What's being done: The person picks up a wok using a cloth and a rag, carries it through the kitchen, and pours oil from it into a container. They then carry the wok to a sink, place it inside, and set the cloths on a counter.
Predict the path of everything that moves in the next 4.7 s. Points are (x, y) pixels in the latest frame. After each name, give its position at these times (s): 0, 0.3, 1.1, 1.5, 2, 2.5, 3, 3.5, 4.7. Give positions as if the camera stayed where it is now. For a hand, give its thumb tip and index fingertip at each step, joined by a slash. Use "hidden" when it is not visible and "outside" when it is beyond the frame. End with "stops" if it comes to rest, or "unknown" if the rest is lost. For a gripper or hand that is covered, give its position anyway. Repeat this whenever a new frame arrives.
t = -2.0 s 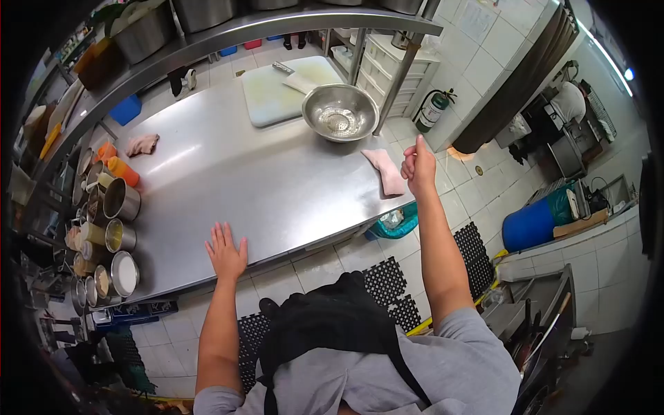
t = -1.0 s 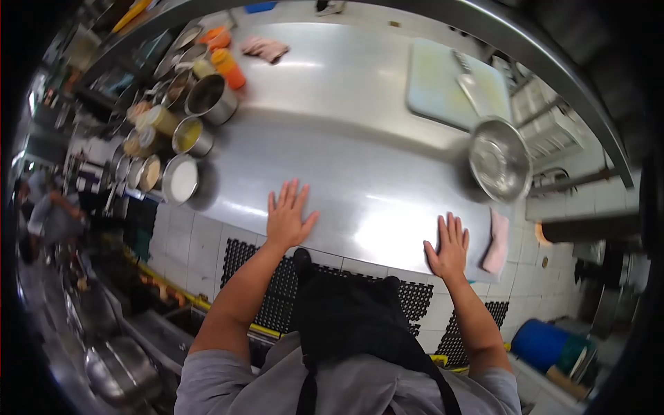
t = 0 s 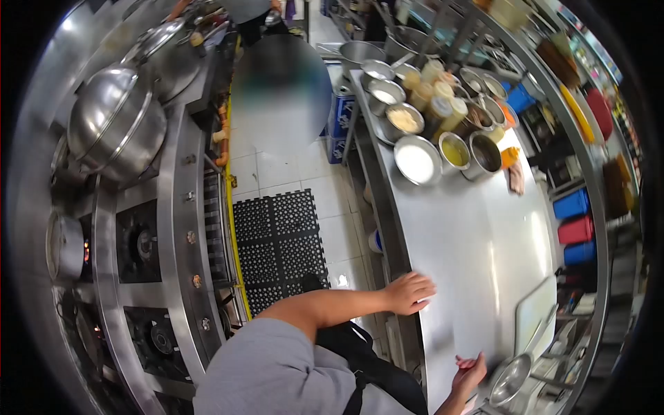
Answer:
left hand: (427, 301)/(433, 291) (327, 264)/(324, 265) (192, 280)/(193, 281) (237, 325)/(243, 330) (328, 333)/(335, 327) (362, 359)/(365, 354) (356, 365)/(361, 363) outside/(335, 412) outside
right hand: (484, 354)/(471, 365) (422, 261)/(424, 280) (244, 211)/(233, 207) (308, 181)/(309, 181) (196, 226)/(198, 226) (253, 323)/(254, 319) (239, 341)/(238, 334) (259, 403)/(260, 398) outside

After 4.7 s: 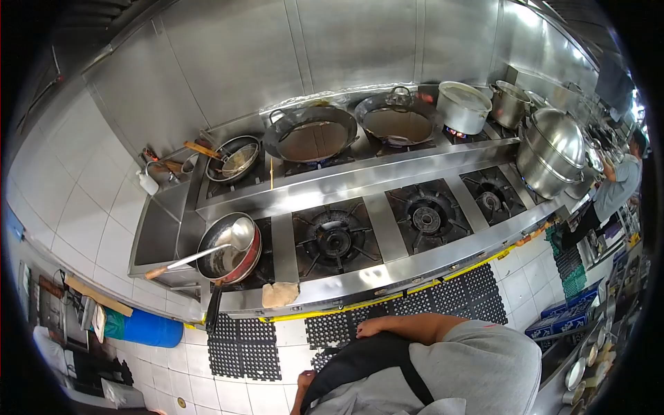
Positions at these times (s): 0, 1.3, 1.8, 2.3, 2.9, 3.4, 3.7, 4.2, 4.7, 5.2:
left hand: (317, 368)/(314, 371) (315, 374)/(313, 377) (321, 374)/(318, 376) (319, 374)/(319, 378) (317, 373)/(320, 377) (318, 372)/(319, 376) (318, 373)/(318, 378) (318, 373)/(318, 377) (318, 381)/(319, 383) (336, 408)/(339, 410)

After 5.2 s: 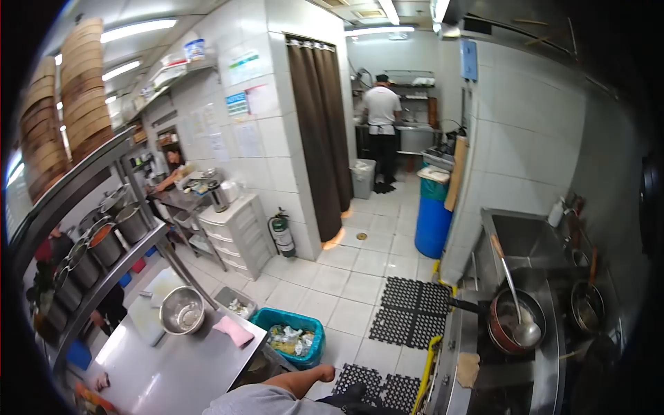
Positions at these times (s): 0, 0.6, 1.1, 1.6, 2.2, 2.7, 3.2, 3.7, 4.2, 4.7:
left hand: (333, 378)/(329, 378) (318, 381)/(314, 380) (256, 326)/(252, 324) (249, 339)/(236, 322) (244, 323)/(242, 320) unknown

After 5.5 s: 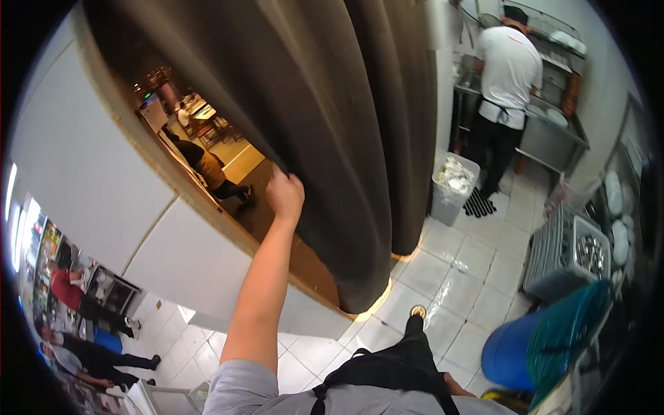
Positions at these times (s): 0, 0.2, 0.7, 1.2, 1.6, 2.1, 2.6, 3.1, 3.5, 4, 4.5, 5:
dark brown curtain: (327, 130) (332, 105) (354, 64) (347, 73) (343, 71) (303, 126) hidden hidden hidden hidden hidden hidden
left hand: (288, 170)/(273, 158) (284, 160)/(279, 152) (308, 115)/(307, 119) (299, 153)/(295, 156) (350, 324)/(340, 322) outside outside outside outside unknown
right hand: (433, 378)/(434, 379) (446, 328)/(449, 331) (323, 172)/(330, 138) (321, 169)/(315, 166) (351, 158)/(346, 152) (320, 259)/(322, 257) (300, 411)/(303, 409) outside outside unknown

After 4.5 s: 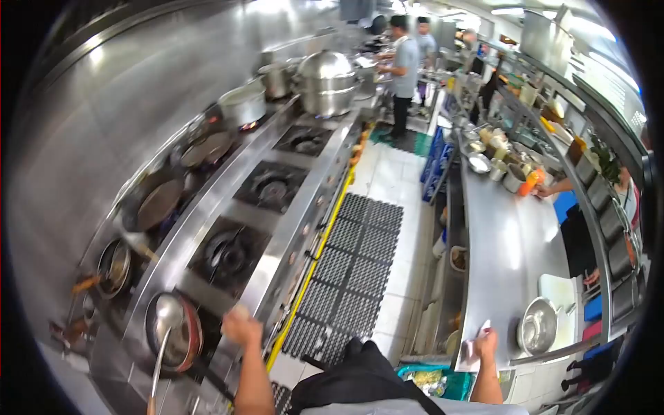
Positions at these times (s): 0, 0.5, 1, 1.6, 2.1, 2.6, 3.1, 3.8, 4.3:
pink cloth: (477, 342) (417, 259) (328, 268) (307, 268) (307, 268) (312, 267) (312, 265) (321, 244) (273, 179)
tan rag: (238, 315) (252, 292) (260, 278) (249, 325) (251, 323) (174, 328) (165, 325) (146, 312) (149, 273)
left hand: (250, 319)/(231, 310) (249, 276)/(245, 275) (241, 255)/(246, 258) (235, 306)/(232, 300) (231, 305)/(229, 302) (149, 307)/(150, 300) (144, 302)/(146, 297) (125, 289)/(131, 284) (138, 249)/(140, 250)
right hand: (480, 337)/(486, 329) (419, 238)/(401, 236) (313, 250)/(308, 254) (290, 255)/(286, 254) (288, 256)/(287, 258) (289, 260)/(283, 257) (289, 256)/(284, 256) (297, 228)/(298, 235) (259, 158)/(255, 161)

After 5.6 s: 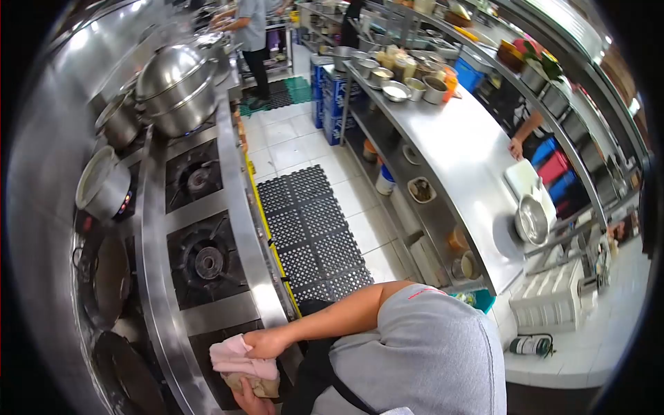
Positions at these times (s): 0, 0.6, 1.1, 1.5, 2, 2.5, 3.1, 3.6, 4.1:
pink cloth: (241, 359) (266, 328) (224, 328) (191, 343) (281, 320) (500, 199) (495, 207) (489, 184) hidden
tan rag: (255, 385) (254, 397) outside outside outside (283, 373) (348, 335) (334, 357) hidden
left hand: (243, 380)/(242, 372) (243, 401)/(239, 392) outside outside outside (267, 373)/(265, 359) (337, 332)/(334, 324) (327, 359)/(314, 350) unknown
right hand: (245, 355)/(239, 350) (251, 296)/(233, 326) (209, 321)/(206, 339) (177, 337)/(176, 347) (262, 316)/(264, 297) (498, 214)/(507, 202) (486, 215)/(494, 204) (458, 170)/(462, 162) (231, 19)/(219, 6)

